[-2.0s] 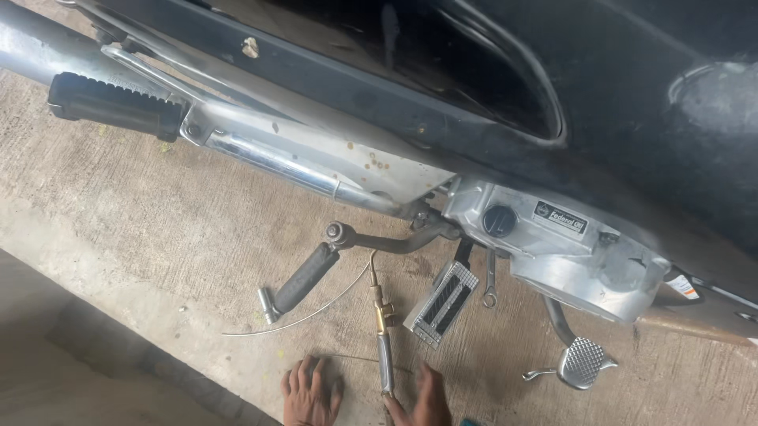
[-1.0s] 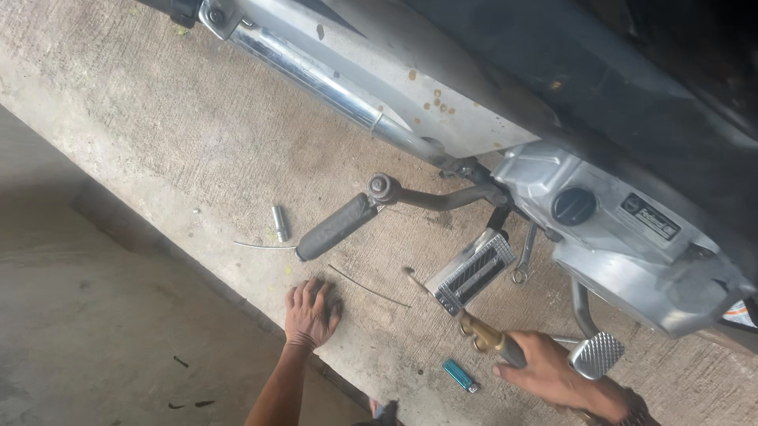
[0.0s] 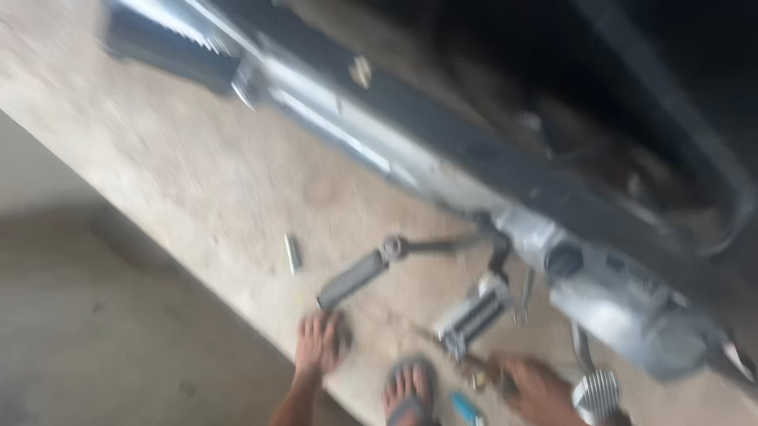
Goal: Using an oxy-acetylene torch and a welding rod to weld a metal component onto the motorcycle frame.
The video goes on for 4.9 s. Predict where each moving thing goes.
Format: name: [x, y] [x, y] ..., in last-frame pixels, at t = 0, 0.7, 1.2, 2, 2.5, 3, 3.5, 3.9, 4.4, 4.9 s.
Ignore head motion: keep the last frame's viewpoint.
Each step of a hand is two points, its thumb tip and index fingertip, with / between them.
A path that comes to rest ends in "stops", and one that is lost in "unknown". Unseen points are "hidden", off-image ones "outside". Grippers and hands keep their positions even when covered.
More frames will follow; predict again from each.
brass welding torch: [462, 359] [441, 348] [428, 327] [428, 342] [418, 342] [416, 337] [427, 325] [425, 323] [440, 314] [443, 306]
teal lighter: [465, 408] hidden hidden [365, 317] [350, 284] [354, 286] [367, 302] [371, 304] [389, 330] [405, 353]
left hand: [347, 346]/[339, 317] [353, 359]/[361, 340] unknown
right hand: [498, 394]/[490, 372] [470, 397]/[463, 375] [435, 376]/[439, 357] [423, 385]/[418, 372] [410, 391]/[407, 373] [410, 383]/[407, 359] [414, 359]/[410, 341] [413, 355]/[410, 337] [427, 347]/[422, 331] [432, 335]/[426, 322]

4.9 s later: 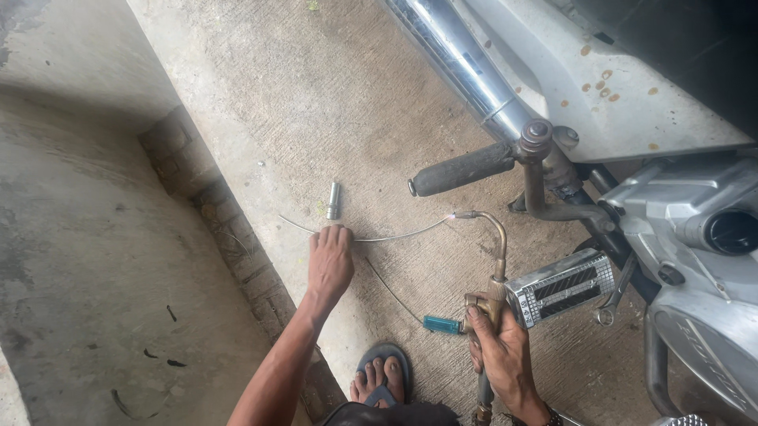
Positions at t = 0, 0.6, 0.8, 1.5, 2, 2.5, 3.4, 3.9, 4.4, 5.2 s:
brass welding torch: [496, 291] [497, 270] [489, 258] [466, 268] [466, 270] [465, 269] [482, 278] [482, 280] [475, 280] [540, 364]
long silver welding rod: [365, 240] [365, 237] [347, 223] [384, 211] [390, 210] [392, 210] [391, 237] [389, 247] [385, 257] [410, 235]
left hand: [338, 251]/[349, 252] [331, 254]/[334, 269] [318, 242]/[321, 250] [345, 230]/[350, 246] [343, 229]/[350, 245] [344, 232]/[351, 245] [343, 276]/[348, 286] [353, 288]/[332, 319] [356, 303]/[337, 330] [370, 284]/[379, 292]
right hand: [475, 318]/[469, 305] [474, 308]/[464, 295] [463, 294]/[458, 295] [446, 301]/[440, 310] [448, 300]/[441, 296] [447, 298]/[441, 296] [468, 319]/[459, 300] [469, 320]/[456, 307] [464, 319]/[453, 302] [513, 382]/[536, 338]

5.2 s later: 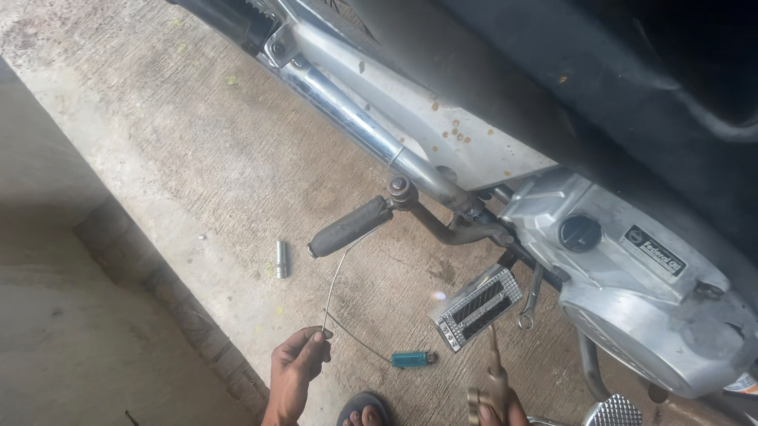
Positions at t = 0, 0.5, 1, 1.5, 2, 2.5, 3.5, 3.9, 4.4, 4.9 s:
brass welding torch: [497, 379] [508, 359] [521, 333] [539, 300] [526, 323] [537, 327] [534, 337] [460, 399] [423, 371] [470, 364]
long silver welding rod: [332, 290] [342, 280] [352, 284] [379, 270] [386, 267] [390, 269] [370, 275] [339, 283] [300, 294] [331, 274]
left hand: [320, 339]/[332, 345] [328, 336]/[338, 331] [337, 333]/[350, 328] [355, 314]/[367, 310] [361, 310]/[372, 305] [365, 311]/[376, 306] [346, 322]/[357, 318] [301, 321]/[314, 315] [292, 330]/[306, 331] [308, 327]/[319, 320]

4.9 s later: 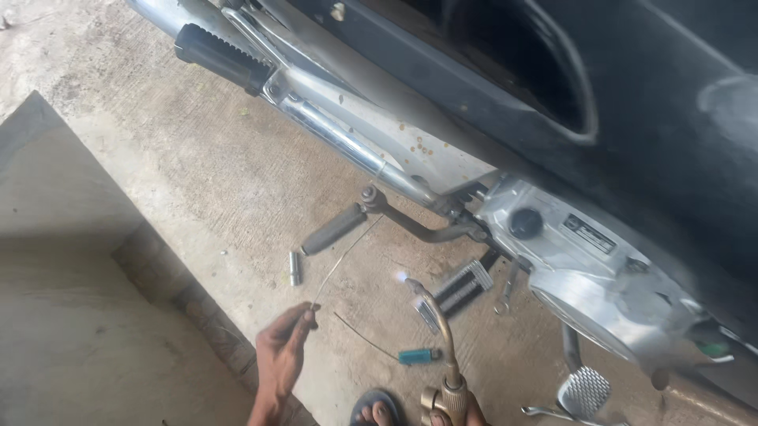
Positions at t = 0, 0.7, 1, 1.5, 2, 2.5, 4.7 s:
brass welding torch: [453, 344] [516, 330] [516, 293] [512, 289] [519, 298] [504, 283] outside
long silver welding rod: [330, 272] [332, 266] [368, 252] [422, 239] [424, 240] [364, 271] [362, 282]
left hand: [311, 319]/[322, 314] [308, 298]/[319, 289] [322, 279]/[327, 291] [348, 273]/[358, 266] [346, 282]/[353, 269] [328, 304]/[335, 308] [331, 331]/[338, 330]

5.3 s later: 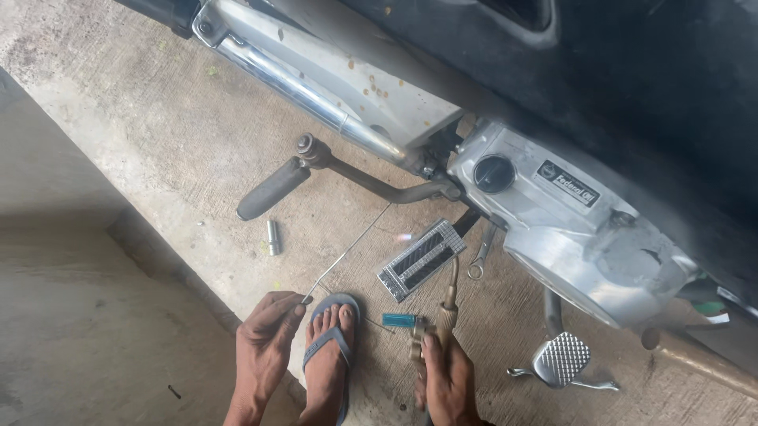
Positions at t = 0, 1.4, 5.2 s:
long silver welding rod: [339, 259] [353, 251] [365, 248]
left hand: [303, 315]/[312, 309] [315, 290]/[324, 288] [320, 267]/[330, 265]
right hand: [433, 345]/[416, 338] [440, 327]/[410, 324] [411, 314]/[417, 322]

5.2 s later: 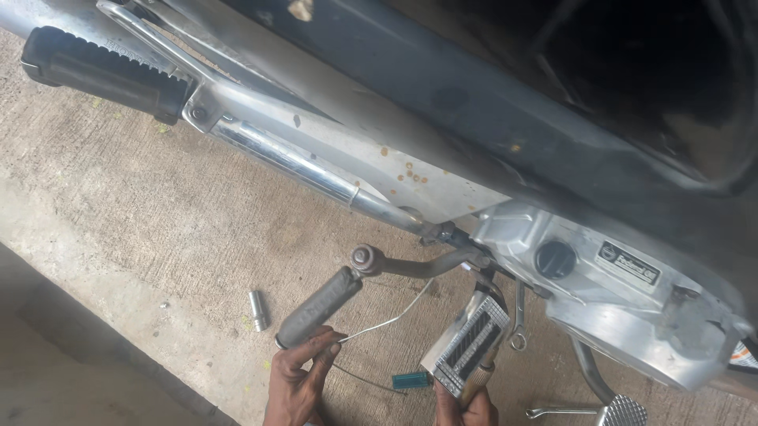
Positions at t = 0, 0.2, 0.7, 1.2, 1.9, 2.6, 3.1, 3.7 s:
brass welding torch: [477, 379] [477, 378] outside [573, 399] [536, 308] [527, 296] [528, 306] [530, 311]
long silver welding rod: [385, 322] [386, 323] [387, 320] [384, 327] [385, 318] [369, 283] [378, 271] [379, 273]
left hand: [340, 352]/[348, 346] [345, 359]/[355, 355] [350, 364]/[359, 360] [345, 368]/[356, 358] [349, 364]/[361, 356] [318, 332]/[329, 329] [300, 318]/[322, 306] [297, 321]/[321, 305]
right hand: [440, 384]/[445, 389] [440, 391]/[453, 376] outside/[492, 407] outside/[544, 402] [512, 371]/[510, 374] [510, 363]/[507, 372] [507, 367]/[497, 355] [513, 367]/[504, 358]

